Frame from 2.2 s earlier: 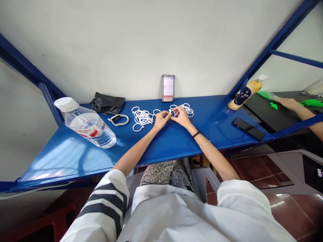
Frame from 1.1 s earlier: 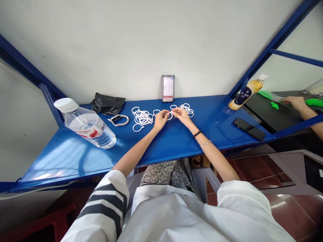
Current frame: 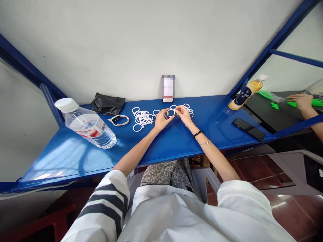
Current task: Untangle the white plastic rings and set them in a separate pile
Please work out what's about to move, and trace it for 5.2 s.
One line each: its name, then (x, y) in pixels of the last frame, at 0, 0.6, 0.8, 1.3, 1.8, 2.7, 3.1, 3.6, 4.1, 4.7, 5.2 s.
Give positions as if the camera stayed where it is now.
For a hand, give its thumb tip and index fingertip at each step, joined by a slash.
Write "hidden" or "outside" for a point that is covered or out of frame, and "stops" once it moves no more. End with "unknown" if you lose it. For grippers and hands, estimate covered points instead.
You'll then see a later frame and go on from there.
left hand: (174, 116)/(170, 110) (175, 116)/(170, 111) (175, 116)/(171, 111) (176, 116)/(171, 112) (176, 117)/(170, 112) (173, 114)/(166, 110) (170, 112)/(168, 110) (169, 112)/(169, 109) (169, 112)/(170, 108) (169, 112)/(170, 109) (174, 113)/(174, 114)

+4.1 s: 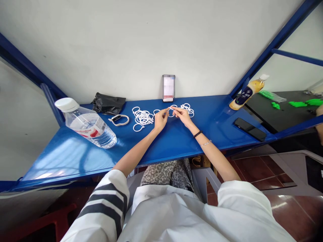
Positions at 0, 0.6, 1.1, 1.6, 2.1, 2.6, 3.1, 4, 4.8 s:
left hand: (169, 111)/(171, 108) (169, 112)/(171, 109) (175, 113)/(175, 113) (179, 114)/(176, 118) (177, 116)/(177, 117) (167, 111)/(167, 110) (169, 111)/(170, 110) stops

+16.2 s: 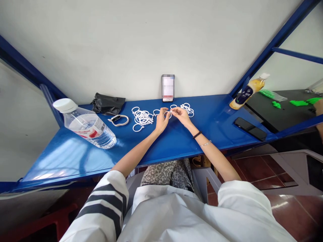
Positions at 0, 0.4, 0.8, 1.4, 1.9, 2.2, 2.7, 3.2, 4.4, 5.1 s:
left hand: (170, 112)/(168, 110) (173, 114)/(169, 109) (174, 114)/(169, 109) (175, 116)/(169, 110) (175, 116)/(169, 111) (175, 116)/(169, 111) (176, 116)/(170, 112) (173, 112)/(172, 116) (172, 109)/(167, 119) (174, 112)/(169, 120)
right hand: (171, 112)/(170, 111) (173, 110)/(171, 109) (173, 109)/(172, 109) (173, 110)/(173, 110) (173, 110)/(173, 110) (173, 110)/(173, 110) (173, 110)/(173, 111) (173, 109)/(173, 111) (174, 111)/(175, 116) (173, 113)/(176, 117)

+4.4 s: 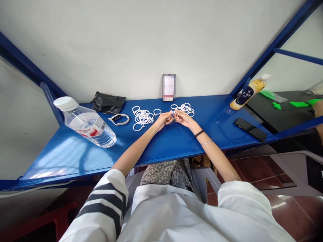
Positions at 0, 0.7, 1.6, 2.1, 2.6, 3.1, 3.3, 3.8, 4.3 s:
left hand: (173, 109)/(168, 119) (175, 112)/(169, 120) (172, 110)/(168, 115) (172, 112)/(170, 115) (170, 112)/(170, 114) (170, 112)/(169, 115) (170, 111)/(169, 114) (171, 110)/(169, 115) (168, 108)/(167, 109)
right hand: (174, 111)/(176, 115) (173, 113)/(176, 117) (172, 112)/(173, 115) (172, 113)/(171, 113) (171, 114)/(169, 110) (170, 116)/(170, 112) (169, 116)/(170, 111) (169, 116)/(170, 110) (172, 110)/(171, 108)

